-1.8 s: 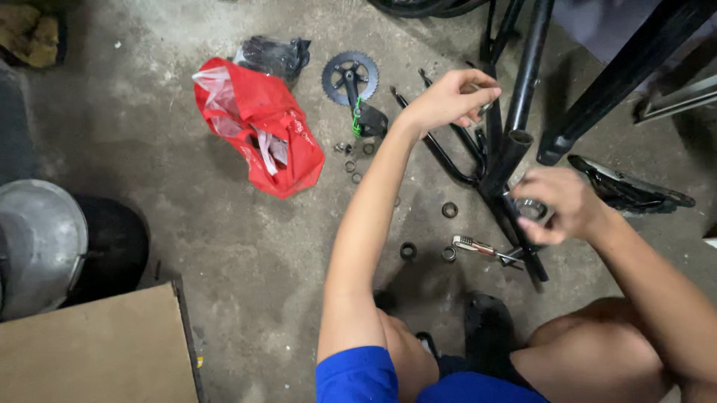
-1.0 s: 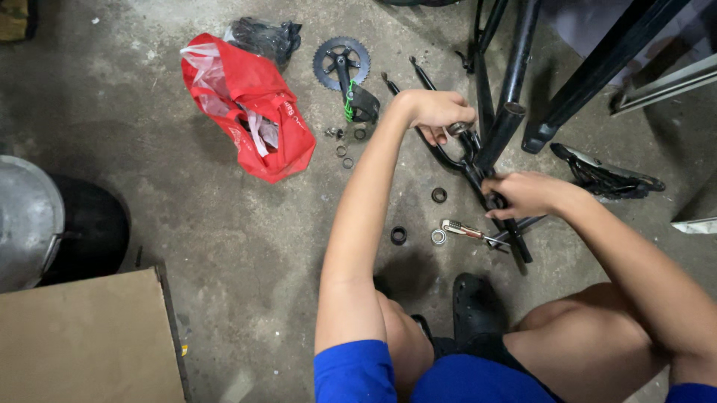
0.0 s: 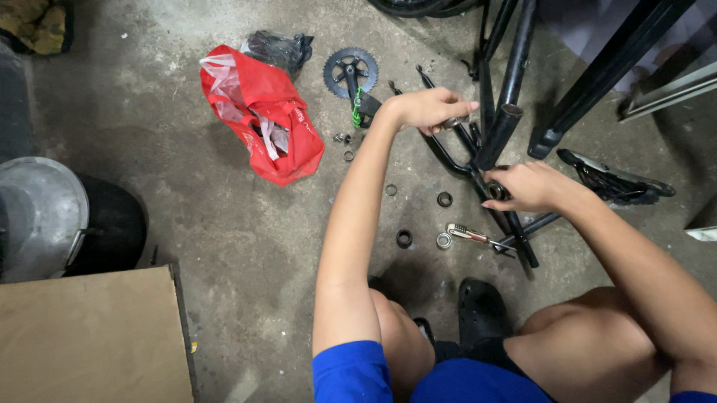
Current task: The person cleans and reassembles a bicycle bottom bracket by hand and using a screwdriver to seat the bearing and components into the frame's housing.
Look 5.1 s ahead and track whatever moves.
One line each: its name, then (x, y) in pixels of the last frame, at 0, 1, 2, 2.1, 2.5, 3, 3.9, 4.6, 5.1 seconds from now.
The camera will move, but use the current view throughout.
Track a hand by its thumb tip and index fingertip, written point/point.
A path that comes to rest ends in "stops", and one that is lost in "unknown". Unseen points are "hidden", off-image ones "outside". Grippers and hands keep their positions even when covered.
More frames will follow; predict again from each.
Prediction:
thin metal bearing ring: (454, 121) (506, 99) (511, 105) (515, 91) (531, 97) (542, 92) (604, 98) (615, 103) (617, 102)
stack of shiny bearing rings: (497, 191) (502, 187) (507, 175) (519, 168) (548, 145) (549, 134) (589, 126) (605, 130) (610, 131)
left hand: (479, 107)/(463, 124) (509, 102)/(508, 76) (509, 118)/(522, 90) (515, 109)/(526, 75) (530, 113)/(547, 79) (535, 105)/(546, 78) (584, 126)/(599, 94) (594, 131)/(599, 99) (590, 149)/(612, 99)
right hand: (487, 208)/(491, 181) (490, 203)/(498, 179) (502, 190)/(503, 165) (513, 174)/(512, 160) (550, 132)/(536, 134) (566, 115)/(539, 116) (626, 103)/(587, 109) (627, 116)/(607, 118) (631, 112)/(607, 127)

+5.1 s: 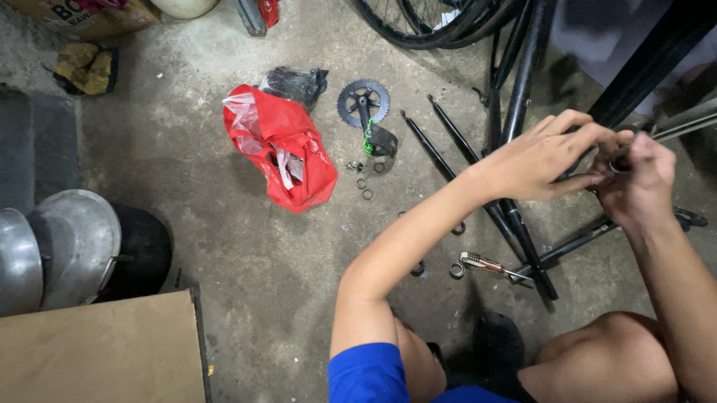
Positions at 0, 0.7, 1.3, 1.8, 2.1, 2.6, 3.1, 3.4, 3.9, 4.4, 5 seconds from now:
thin metal bearing ring: (624, 134) (617, 140) (621, 157) (587, 142) (586, 148) (587, 149) (603, 143) (602, 150) (614, 141) (604, 136) (615, 149)
stack of shiny bearing rings: (621, 162) (640, 169) (618, 174) (615, 165) (617, 169) (615, 173) (611, 167) (608, 169) (641, 166) (650, 166) (640, 171)
left hand: (598, 182)/(617, 132) (602, 146)/(587, 118) (581, 190)/(621, 150) (575, 133)/(570, 110) (565, 121)/(568, 99) (577, 159)/(581, 150) (582, 151)/(597, 144) (583, 161)/(594, 148) (600, 152)/(601, 141) (593, 149)/(604, 139) (588, 179)/(608, 155)
right hand: (640, 144)/(618, 158) (593, 157)/(623, 141) (645, 157)/(612, 174) (570, 153)/(603, 130) (570, 160)/(602, 132) (575, 156)/(601, 139) (628, 159)/(598, 163) (624, 139)/(600, 156) (595, 156)/(626, 133) (625, 144)/(612, 142) (605, 158)/(606, 147)

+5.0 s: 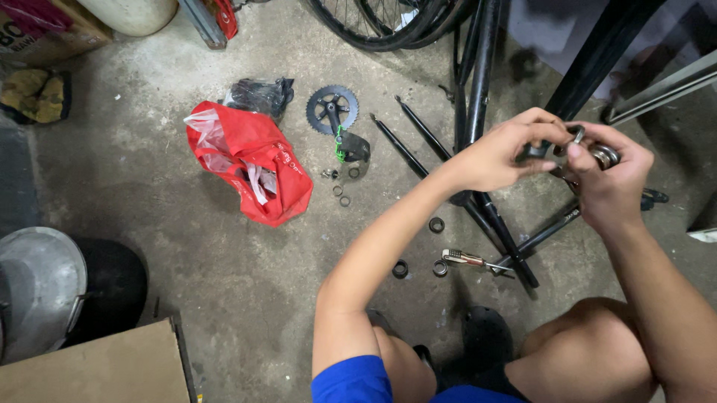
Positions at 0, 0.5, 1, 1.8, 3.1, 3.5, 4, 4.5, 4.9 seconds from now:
thin metal bearing ring: (577, 137) (580, 137) (574, 136) hidden hidden hidden (417, 221) (385, 239) (386, 237)
stack of shiny bearing rings: (603, 157) (611, 164) (588, 168) (532, 173) (544, 322) (532, 324) (433, 217) (402, 236) (400, 231)
silver bearing cup: (440, 269) (440, 269) (440, 269) (440, 269) (440, 269) (440, 269) (440, 269) (440, 269) (438, 246)
left hand: (554, 169)/(571, 143) (568, 152)/(577, 147) (557, 154)/(566, 145) (519, 131)/(527, 129) (405, 218)/(397, 220) (388, 230)/(380, 229) (425, 223)/(429, 220) (389, 238)/(367, 225) (391, 240)/(381, 237)
right hand: (568, 146)/(569, 135) (555, 164)/(611, 119) (630, 140)/(575, 155) (560, 140)/(533, 161) (533, 324)/(545, 318) (511, 325)/(514, 312) (424, 215)/(429, 214) (409, 250)/(404, 223) (445, 278)/(431, 257)

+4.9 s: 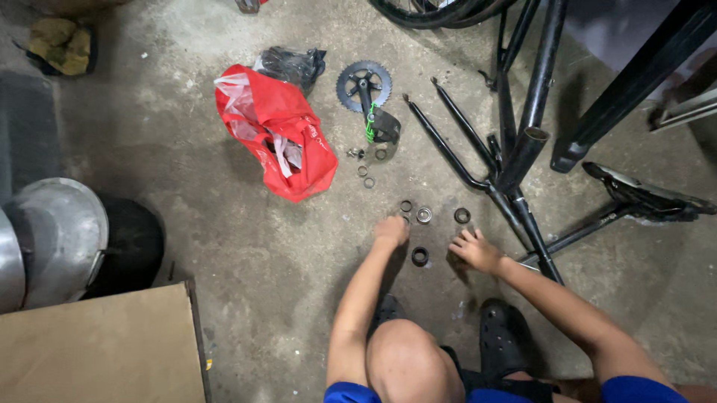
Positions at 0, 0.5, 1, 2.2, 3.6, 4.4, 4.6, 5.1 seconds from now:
silver bearing cup: (461, 238) (463, 206) (450, 229) hidden (471, 218) stops
black bearing cup: (420, 256) (420, 256) (418, 259) (518, 230) (575, 208) (577, 199) (584, 204) (597, 207)
screwdriver with stars-and-stripes handle: (496, 255) (496, 255) hidden hidden (690, 256) (705, 245) (688, 252) (687, 256)
left hand: (407, 225)/(397, 221) (453, 203)/(462, 209) (422, 261)/(419, 237) (520, 250)/(507, 215) (571, 235)/(547, 201) (569, 229)/(567, 183) (571, 232)/(574, 188) (577, 234)/(579, 189)
right hand: (459, 267)/(448, 245) (461, 222)/(464, 195) (447, 236)/(445, 215) (472, 253)/(467, 237) (655, 257)/(693, 240) (699, 252)/(714, 240) (673, 253)/outside (642, 239)/(696, 234)

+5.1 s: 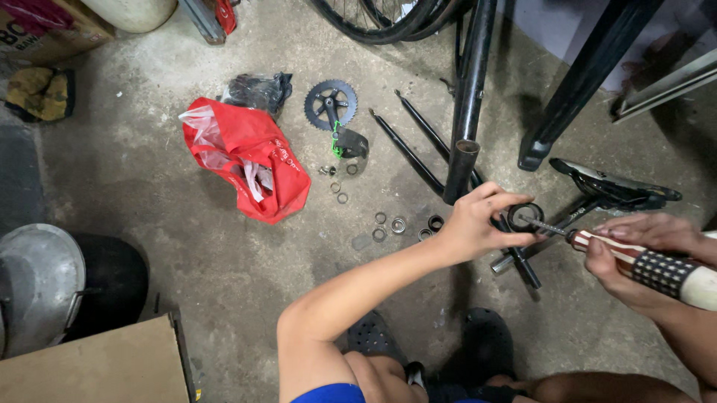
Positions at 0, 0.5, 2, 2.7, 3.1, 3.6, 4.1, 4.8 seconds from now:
black bearing cup: (525, 217) (527, 217) (507, 203) hidden hidden hidden hidden hidden
screwdriver with stars-and-stripes handle: (627, 257) (610, 263) (611, 168) (556, 176) (552, 178) (539, 180) (493, 184) (485, 182)
black straight handlebar: (513, 249) (513, 249) (513, 249) (513, 249) (513, 249) (513, 249) (492, 208) (576, 145)
left hand: (530, 240)/(528, 195) (535, 239)/(523, 197) (528, 215)/(512, 185) (530, 205)/(526, 188) (509, 210)/(513, 185) (507, 193)/(505, 191) (474, 194)/(473, 179) (461, 193)/(456, 188)
right hand: (592, 241)/(639, 233) (575, 260)/(606, 262) (606, 153)/(623, 152) (541, 164)/(558, 166) (532, 171)/(554, 167) (513, 175)/(531, 177) (501, 252)/(522, 234) (565, 236)/(566, 241)

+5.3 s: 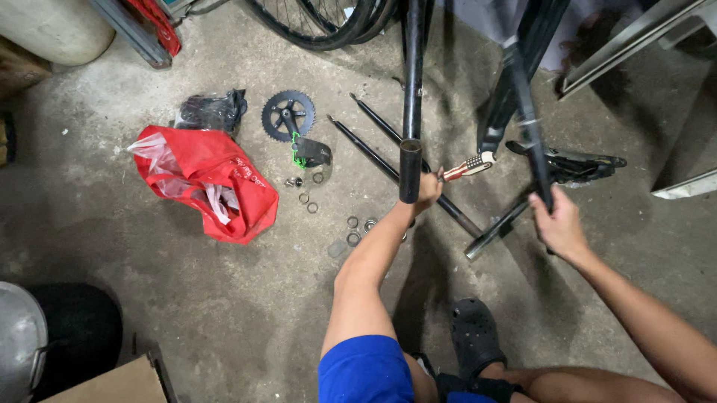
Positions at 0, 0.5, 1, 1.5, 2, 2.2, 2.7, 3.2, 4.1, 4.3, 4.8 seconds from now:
black bearing cup: hidden hidden hidden hidden hidden (479, 205) (516, 199) (505, 200) (490, 203) (498, 198) (497, 191)
screwdriver with stars-and-stripes handle: (460, 170) (456, 169) (449, 170) (443, 165) (447, 156) (475, 147) (487, 133) (488, 139) (554, 122) (578, 113) (556, 162)
black straight handlebar: (530, 125) (520, 136) (488, 150) (515, 127) (494, 144) (475, 184) (463, 195) (456, 193) stops
left hand: (442, 175)/(434, 183) (440, 178)/(439, 171) (433, 180)/(428, 174) (424, 178)/(425, 171) (448, 180)/(446, 186) (494, 166)/(482, 187) (519, 146)/(516, 180) (510, 148)/(512, 183) (506, 185)/(506, 187) (506, 209)/(507, 189) (508, 202)/(503, 176)
right hand: (532, 197)/(537, 199) (525, 202)/(532, 207) (516, 210)/(521, 212) (528, 199)/(534, 204) (513, 201)/(521, 204) (496, 217)/(504, 216) (484, 244)/(494, 225) (483, 252)/(496, 224) (590, 89)/(598, 77) (624, 88)/(629, 69) (586, 160)/(599, 124)

